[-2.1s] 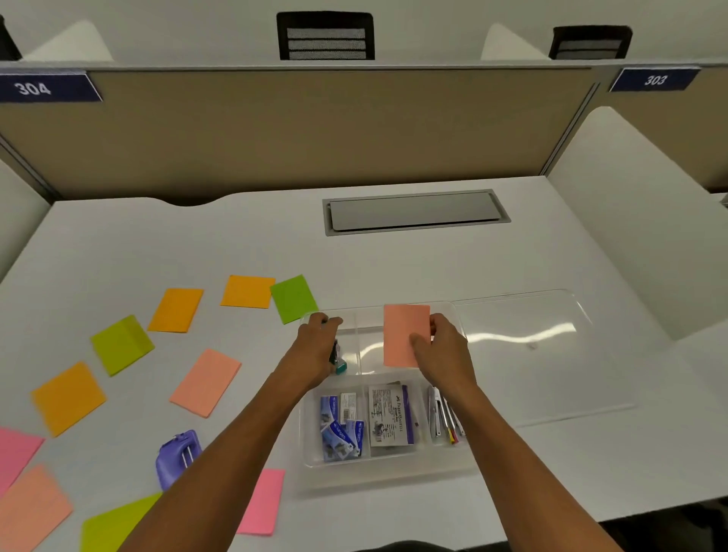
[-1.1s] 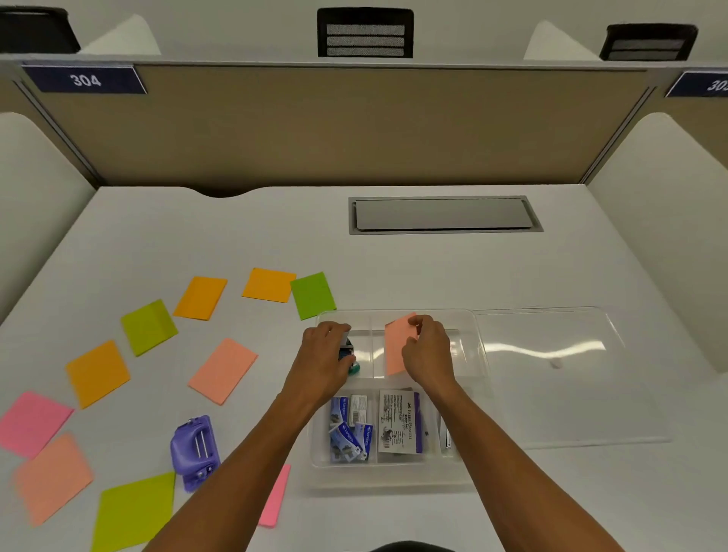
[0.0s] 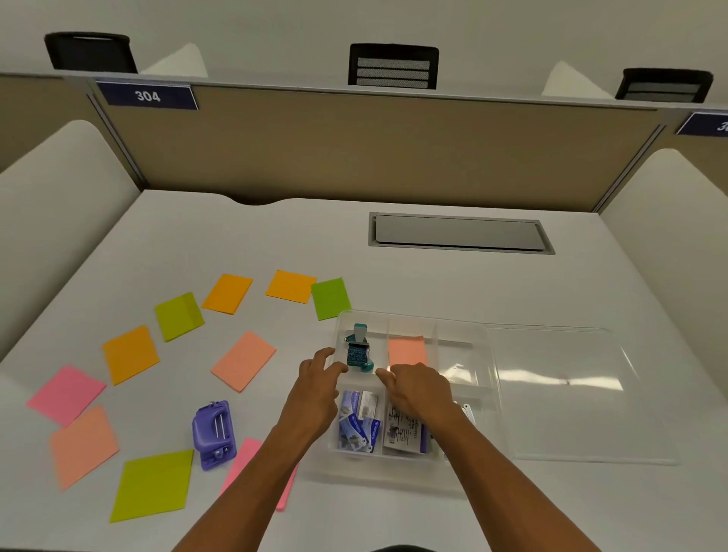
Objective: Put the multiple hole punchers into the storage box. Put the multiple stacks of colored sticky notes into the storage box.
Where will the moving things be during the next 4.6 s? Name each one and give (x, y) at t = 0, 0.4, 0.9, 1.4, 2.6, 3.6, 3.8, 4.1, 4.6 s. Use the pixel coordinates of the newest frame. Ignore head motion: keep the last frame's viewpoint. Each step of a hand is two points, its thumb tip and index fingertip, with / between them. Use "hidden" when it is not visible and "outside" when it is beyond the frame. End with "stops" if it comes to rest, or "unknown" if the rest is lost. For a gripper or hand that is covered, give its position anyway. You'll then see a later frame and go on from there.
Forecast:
pink sticky note pad: (251, 467) (251, 467) (251, 467) (251, 467) (242, 478) (318, 388) (375, 358) (418, 342) (406, 352)
yellow-green sticky note pad: (154, 485) (154, 485) (154, 485) (154, 485) (169, 494) (222, 421) (282, 385) (337, 359) (364, 350)
left hand: (331, 395)/(348, 366) (335, 414)/(349, 375) (335, 411)/(348, 370) (300, 405)/(294, 373) (185, 498)/(157, 448) (207, 417)/(206, 410) (265, 380)/(264, 369) (318, 351)/(322, 342) (348, 341)/(352, 336)
right hand: (379, 367)/(397, 385) (378, 365)/(394, 386) (379, 361)/(388, 359) (305, 371)/(303, 337) (265, 505)/(260, 422) (337, 371)/(331, 367) (392, 346)/(386, 341) (435, 331)/(428, 326) (424, 341)/(422, 329)

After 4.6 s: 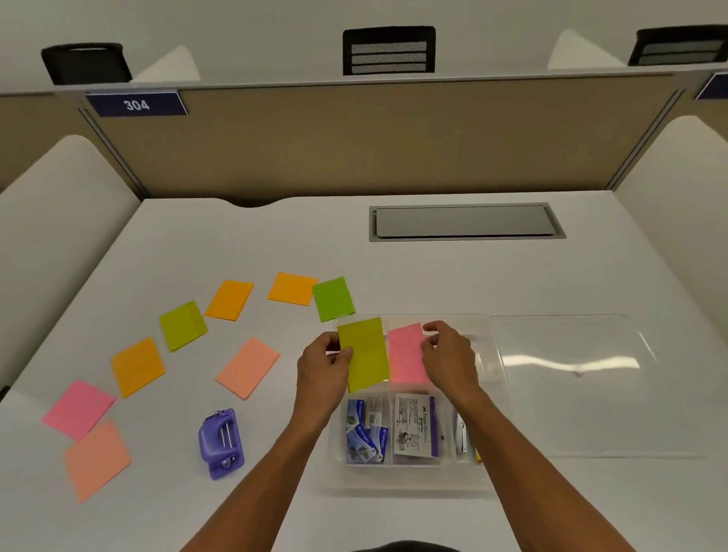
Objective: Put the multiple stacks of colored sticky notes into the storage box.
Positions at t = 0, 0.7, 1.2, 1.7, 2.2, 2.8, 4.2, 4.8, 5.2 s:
pink sticky note pad: (408, 353) (427, 364) hidden hidden hidden hidden hidden hidden hidden
yellow-green sticky note pad: (364, 354) (407, 352) (411, 357) (403, 360) stops
salmon sticky note pad: (97, 459) (97, 459) (97, 459) (97, 459) (97, 459) (97, 459) (130, 457) (188, 400) (290, 365)
salmon sticky note pad: (248, 368) (248, 368) (248, 368) (248, 368) (248, 368) (248, 368) (249, 388) (303, 357) (410, 335)
left hand: (348, 345)/(351, 339) (392, 342)/(392, 334) (392, 345)/(389, 332) (365, 367)/(352, 356) (284, 406)/(265, 391) (176, 438)/(159, 428) (159, 450)/(111, 449) (184, 403)/(181, 398) (269, 336)/(279, 331)
right hand: (428, 340)/(426, 327) (436, 340)/(434, 336) (440, 341)/(439, 338) (407, 356)/(402, 348) (337, 373)/(329, 363) (243, 415)/(244, 397) (251, 403)/(270, 360) (318, 354)/(313, 344) (431, 341)/(423, 323)

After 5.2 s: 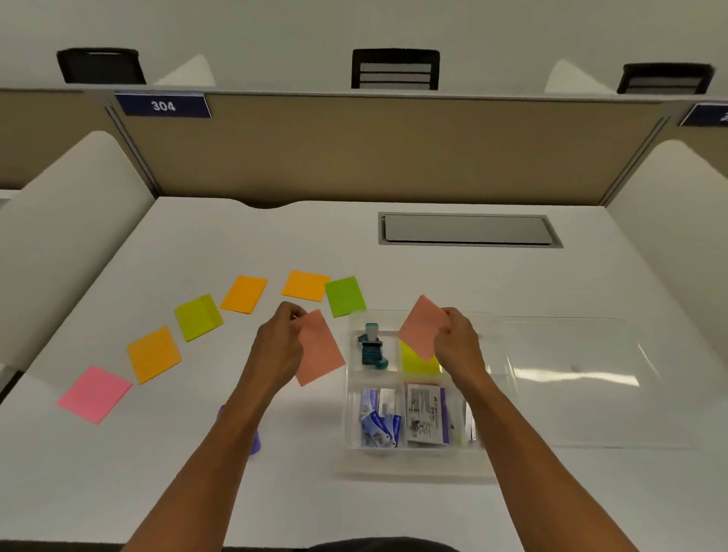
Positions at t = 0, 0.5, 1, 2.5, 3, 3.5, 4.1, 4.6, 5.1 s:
salmon sticky note pad: (317, 347) (377, 341) (410, 338) (410, 346) stops
salmon sticky note pad: (424, 327) (424, 346) (427, 356) hidden hidden hidden hidden hidden hidden
pink sticky note pad: (94, 394) (94, 394) (94, 394) (94, 394) (94, 394) (94, 394) (109, 391) (148, 383) (180, 410)
green sticky note pad: (345, 296) (345, 296) (345, 296) (345, 296) (345, 296) (345, 296) (337, 295) (320, 331) (305, 362)
orange sticky note pad: (154, 354) (154, 354) (154, 354) (154, 354) (154, 354) (154, 354) (175, 344) (197, 355) (197, 356)
orange sticky note pad: (305, 286) (305, 286) (305, 286) (305, 286) (305, 286) (305, 286) (302, 286) (294, 313) (294, 313)
left hand: (295, 321)/(304, 317) (361, 313)/(369, 311) (395, 311)/(402, 309) (343, 336)/(329, 315) (251, 369)/(226, 346) (166, 374)/(119, 367) (180, 350)/(135, 351) (189, 371)/(162, 357) (200, 399)/(162, 375)
right hand: (444, 333)/(437, 317) (447, 346)/(446, 315) (453, 343)/(443, 311) (393, 331)/(390, 311) (323, 324)/(341, 292) (314, 311)/(330, 277) (306, 306)/(335, 279) (300, 329)/(330, 306) (284, 360)/(322, 329)

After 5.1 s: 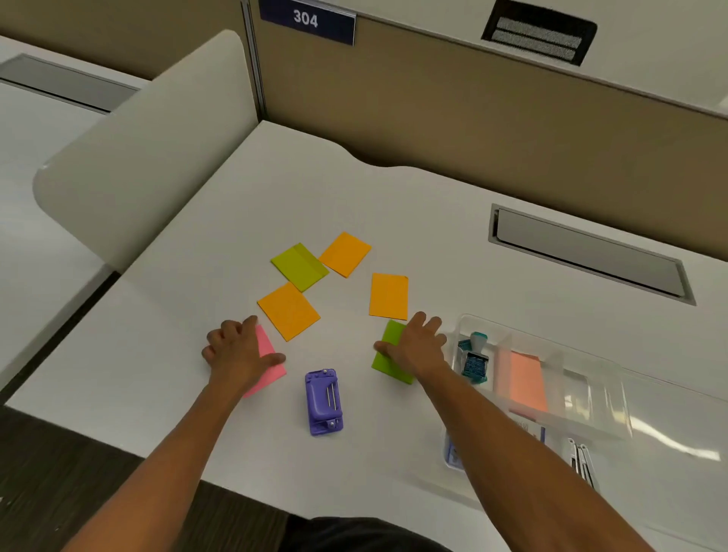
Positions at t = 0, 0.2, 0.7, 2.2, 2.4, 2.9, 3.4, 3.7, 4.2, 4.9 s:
pink sticky note pad: (259, 360) (264, 372) (263, 375) (526, 371) (530, 372) (536, 389) (526, 395) (523, 379) stops
green sticky note pad: (396, 352) (393, 366) (393, 384) (602, 416) (602, 416) (602, 416) hidden hidden hidden hidden
left hand: (283, 357)/(250, 320) (286, 365)/(254, 338) (246, 360)/(249, 348) (533, 347)/(562, 348) (551, 346)/(573, 352) (571, 363)/(585, 369) (564, 382)/(572, 371) (567, 374)/(569, 358) (465, 337)/(461, 316) (321, 325)/(306, 292)
right hand: (374, 343)/(417, 320) (372, 358)/(414, 328) (390, 368)/(395, 354) (578, 392)/(558, 353) (599, 393)/(580, 360) (620, 405)/(605, 375) (617, 397)/(612, 368) (595, 380)/(597, 351) (517, 348)/(539, 311) (397, 316)/(407, 277)

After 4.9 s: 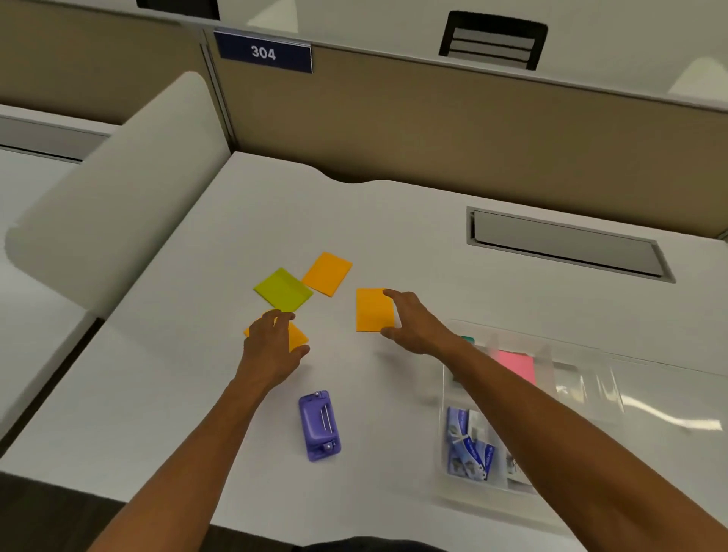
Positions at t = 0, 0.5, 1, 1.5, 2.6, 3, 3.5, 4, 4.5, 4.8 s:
orange sticky note pad: (281, 335) (280, 334) (293, 348) (292, 351) (533, 362) (529, 378) (521, 379) (499, 383) hidden hidden
orange sticky note pad: (374, 310) (369, 309) (379, 334) (374, 336) (583, 356) (597, 359) (585, 352) (531, 375) (514, 376) (514, 374)
left hand: (308, 348)/(290, 316) (298, 359)/(264, 312) (309, 376)/(262, 319) (272, 346)/(265, 333) (515, 333)/(521, 318) (526, 357)/(528, 340) (517, 358)/(516, 340) (475, 352)/(485, 332) (457, 353)/(450, 333) (423, 361)/(413, 337)
right hand: (382, 329)/(388, 290) (360, 331)/(376, 283) (360, 354)/(396, 307) (394, 329)/(386, 308) (603, 356)/(601, 329) (601, 361)/(612, 332) (591, 354)/(605, 330) (545, 363)/(534, 341) (531, 376)/(529, 345) (507, 364)/(515, 328)

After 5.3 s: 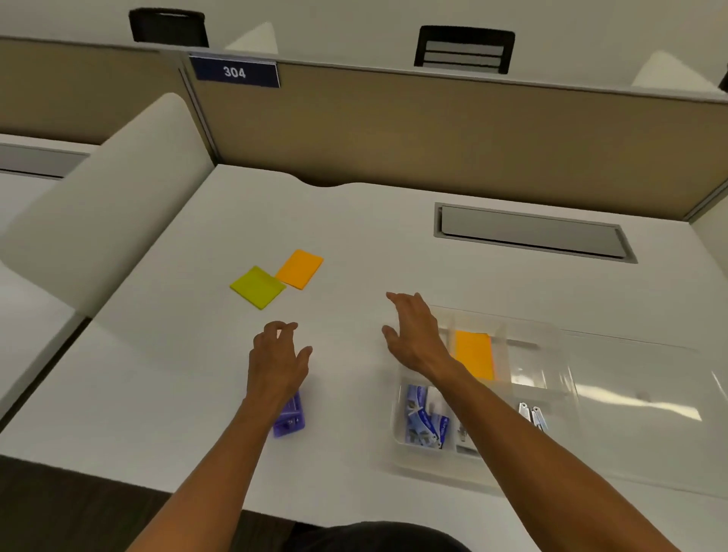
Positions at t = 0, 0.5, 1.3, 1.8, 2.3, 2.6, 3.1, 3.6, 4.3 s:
yellow-green sticky note pad: (257, 287) (257, 287) (262, 285) (263, 292) (267, 308) (278, 317) (300, 307) (386, 311) (478, 342)
orange sticky note pad: (299, 269) (299, 269) (295, 269) (301, 282) (305, 308) (299, 320) (332, 314) (456, 317) (496, 353)
left hand: (308, 346)/(294, 324) (268, 318)/(247, 300) (279, 301)/(239, 275) (279, 306)/(241, 276) (281, 327)/(247, 289) (274, 325)/(262, 291) (290, 303)/(276, 282) (371, 298)/(374, 281) (467, 325)/(470, 309)
right hand: (385, 326)/(391, 292) (319, 309)/(327, 278) (286, 288)/(313, 252) (298, 302)/(321, 268) (300, 325)/(322, 295) (301, 317)/(308, 296) (338, 309)/(342, 291) (473, 307)/(481, 287) (511, 337)/(506, 317)

